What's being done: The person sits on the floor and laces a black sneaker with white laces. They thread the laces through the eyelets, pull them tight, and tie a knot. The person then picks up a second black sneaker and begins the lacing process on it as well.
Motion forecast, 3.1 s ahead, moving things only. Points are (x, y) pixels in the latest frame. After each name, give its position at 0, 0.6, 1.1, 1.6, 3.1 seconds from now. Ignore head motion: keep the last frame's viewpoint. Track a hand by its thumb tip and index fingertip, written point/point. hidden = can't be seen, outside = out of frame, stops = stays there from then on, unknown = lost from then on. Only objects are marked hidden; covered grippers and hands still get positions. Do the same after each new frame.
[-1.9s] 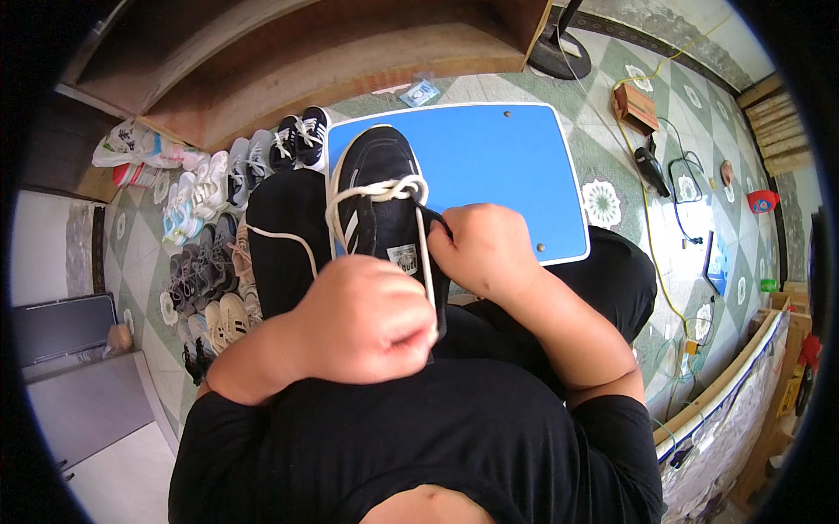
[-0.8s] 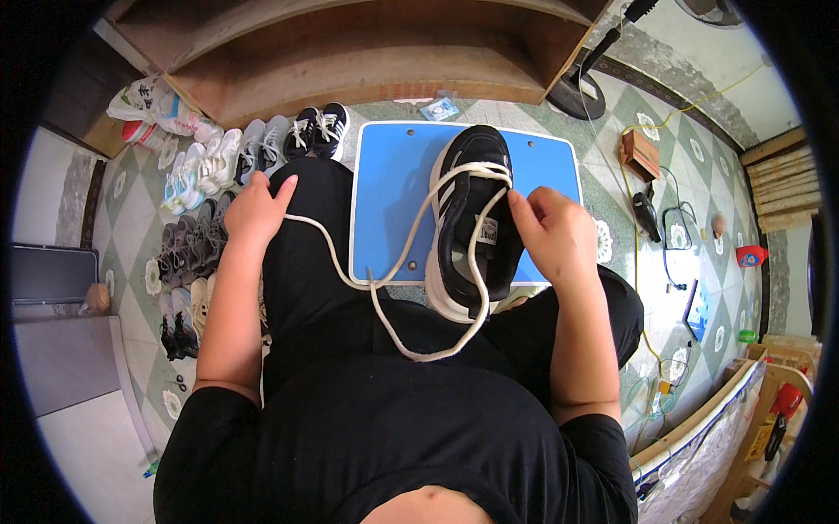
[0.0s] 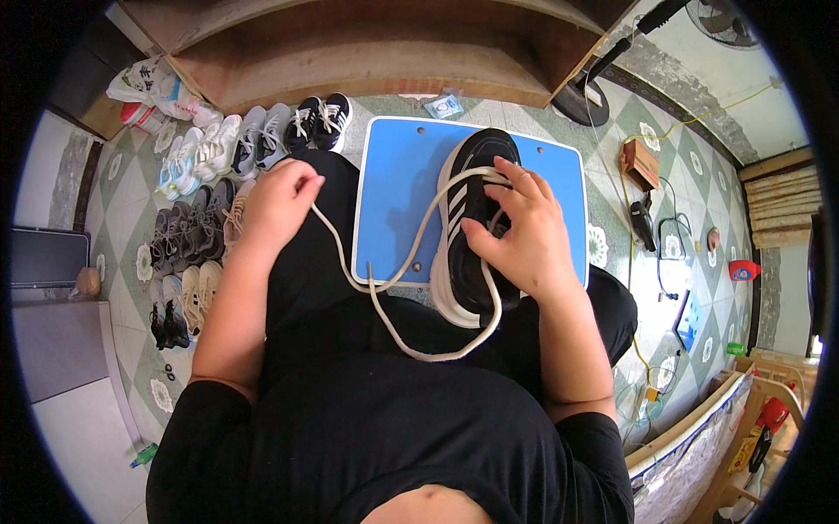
left hand: (320, 178)/(309, 182) (349, 183)/(352, 182) (450, 191)/(450, 184) (457, 191)/(457, 182) (443, 216)/(464, 180)
right hand: (469, 226)/(490, 191) (473, 229)/(488, 193) (467, 233)/(483, 194) (481, 208)/(476, 190) (478, 214)/(490, 219)

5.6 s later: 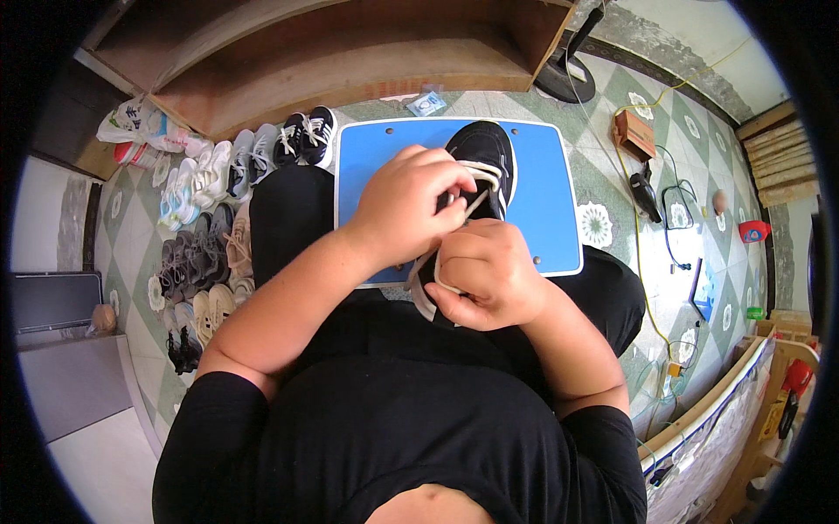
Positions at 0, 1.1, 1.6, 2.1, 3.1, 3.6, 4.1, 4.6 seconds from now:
black sneaker with white stripes: (468, 214) (459, 231) stops
white shoelace: (480, 187) (465, 185) (467, 189) (506, 197) (476, 177) (473, 176) (467, 186) (466, 180)
left hand: (453, 208)/(456, 195) (331, 83)/(326, 143) (388, 289)/(384, 285) (500, 224)/(492, 219) (452, 224)/(458, 200) (460, 211)/(458, 199) (443, 207)/(438, 203) (462, 210)/(458, 203)
right hand: (436, 293)/(462, 286) (568, 183)/(553, 207) (646, 168)/(619, 128) (537, 189)/(515, 155) (478, 188)/(477, 193) (480, 188)/(484, 204) (491, 209)/(500, 210) (487, 209)/(495, 211)

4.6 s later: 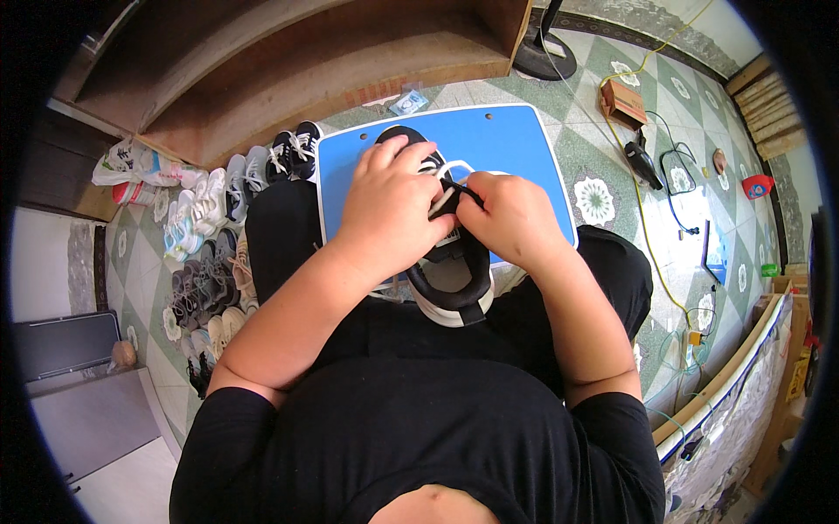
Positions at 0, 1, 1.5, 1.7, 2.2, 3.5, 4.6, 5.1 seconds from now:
black sneaker with white stripes: (435, 225) (432, 223) (434, 223) (430, 224) (423, 228) (412, 226) (409, 230) (404, 220)
white shoelace: (439, 173) (433, 183) (438, 182) (429, 184) (427, 184) (390, 188) (378, 194) (383, 188)
left hand: (440, 203)/(435, 196) (422, 258)/(411, 253) (438, 243)/(428, 238) (427, 248)/(413, 243) (458, 260)/(438, 258) (346, 218)/(355, 221) (345, 216)/(346, 202) (381, 221)/(375, 209)
right hand: (464, 198)/(476, 199) (465, 195)/(478, 198) (463, 197)/(476, 199) (462, 197)/(473, 198) (456, 196)/(473, 198) (427, 232)/(440, 203) (405, 257)/(404, 239) (423, 204)/(424, 195)

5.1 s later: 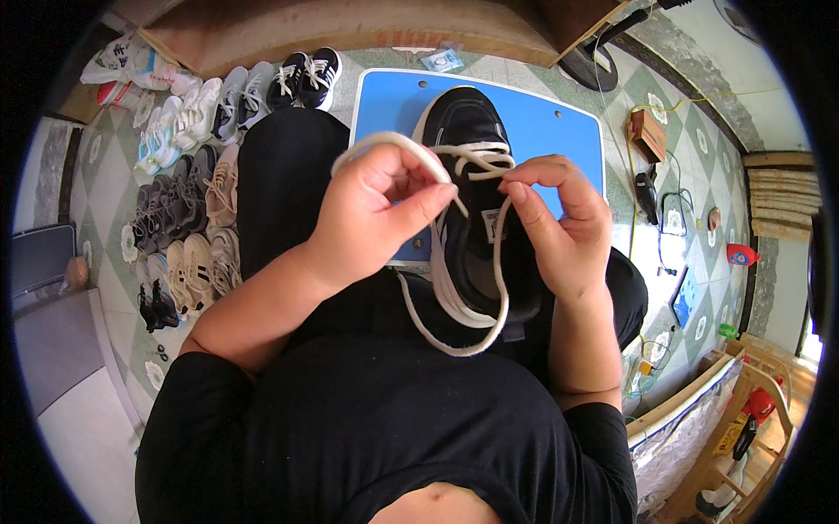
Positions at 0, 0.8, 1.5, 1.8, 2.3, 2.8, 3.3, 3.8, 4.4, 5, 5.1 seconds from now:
black sneaker with white stripes: (475, 207) (466, 205) (469, 209) (472, 209) (489, 217) (481, 214) (481, 216) (490, 217) (493, 217) (534, 234) (534, 234)
white shoelace: (459, 161) (448, 159) (450, 155) (473, 171) (498, 181) (483, 173) (484, 170) (510, 207) (527, 211) (552, 193) (543, 190)
left hand: (445, 198)/(442, 183) (447, 196)/(439, 181) (454, 228)/(455, 179) (448, 218)/(456, 176) (454, 217)/(461, 172) (457, 215)/(461, 170) (461, 217)/(462, 169) (448, 210)/(476, 165) (498, 232)/(492, 220) (275, 50)/(306, 131) (213, 43)/(242, 114)
right hand: (500, 195)/(507, 186) (484, 215)/(479, 189) (477, 206)/(479, 197) (530, 203)/(528, 197) (542, 219)/(545, 222) (503, 237)/(514, 233) (486, 216)/(503, 211) (547, 413)/(564, 397) (593, 452)/(547, 442) (695, 213)/(683, 165) (691, 209)/(677, 159)

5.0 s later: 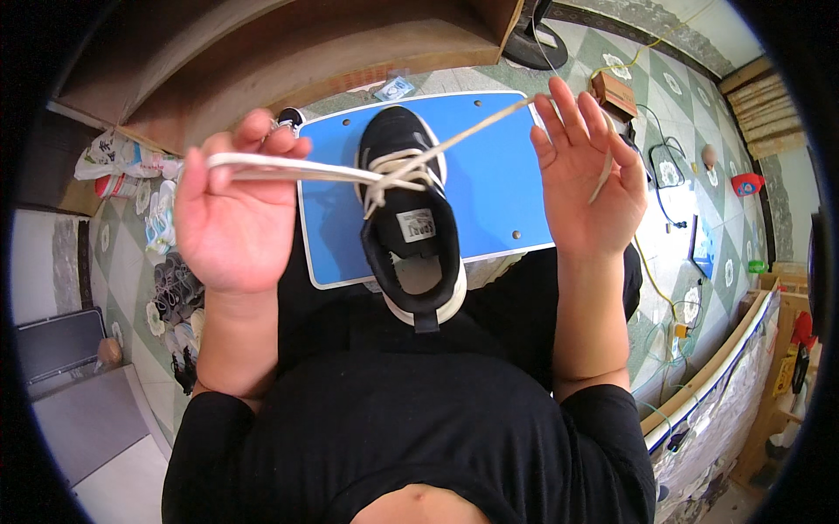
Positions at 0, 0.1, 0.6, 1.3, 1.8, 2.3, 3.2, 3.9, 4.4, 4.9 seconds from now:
black sneaker with white stripes: (410, 216) (410, 216) (410, 216) (402, 221) (398, 222) stops
white shoelace: (400, 174) (393, 175) (400, 174) (416, 160) (409, 160) (409, 161) (413, 165) (412, 166) (397, 172) (395, 182)
left hand: (184, 155)/(211, 197) (153, 159)/(180, 197) (395, 207)/(389, 209) (402, 213)/(393, 207) (408, 212)/(395, 204) (406, 213)/(402, 205) (407, 209)/(402, 198) (405, 209)/(403, 199) (405, 217)/(389, 206) (388, 253)/(376, 249)
right hand: (622, 136)/(583, 92) (618, 133)/(579, 90) (502, 117)/(478, 138) (435, 172)/(429, 179) (422, 187)/(423, 190) (418, 188)/(430, 192) (432, 203)/(447, 206) (434, 201)/(447, 204) (430, 201)/(443, 205) (436, 201)/(450, 205)

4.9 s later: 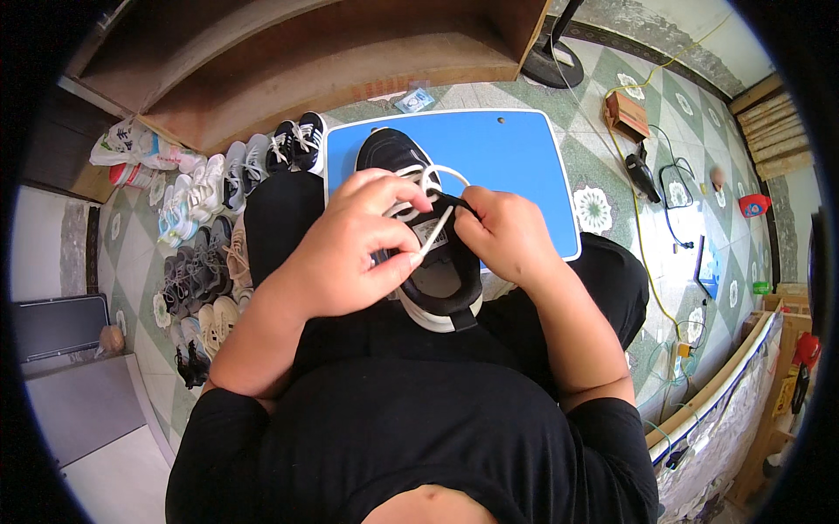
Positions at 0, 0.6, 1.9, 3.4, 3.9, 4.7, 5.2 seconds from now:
white shoelace: (427, 190) (428, 191) (415, 191) (408, 185) (397, 187) (406, 187) (405, 189)
left hand: (417, 256)/(405, 253) (415, 274)/(414, 266) (409, 345)/(403, 339) (362, 184)/(361, 192) (368, 181)/(367, 185) (402, 207)/(406, 200) (406, 220)/(406, 210)
right hand: (461, 211)/(473, 216) (461, 211)/(471, 215) (464, 206)/(486, 213) (426, 213)/(434, 204) (420, 241)/(428, 207) (419, 237)/(426, 206) (427, 232)/(426, 209)

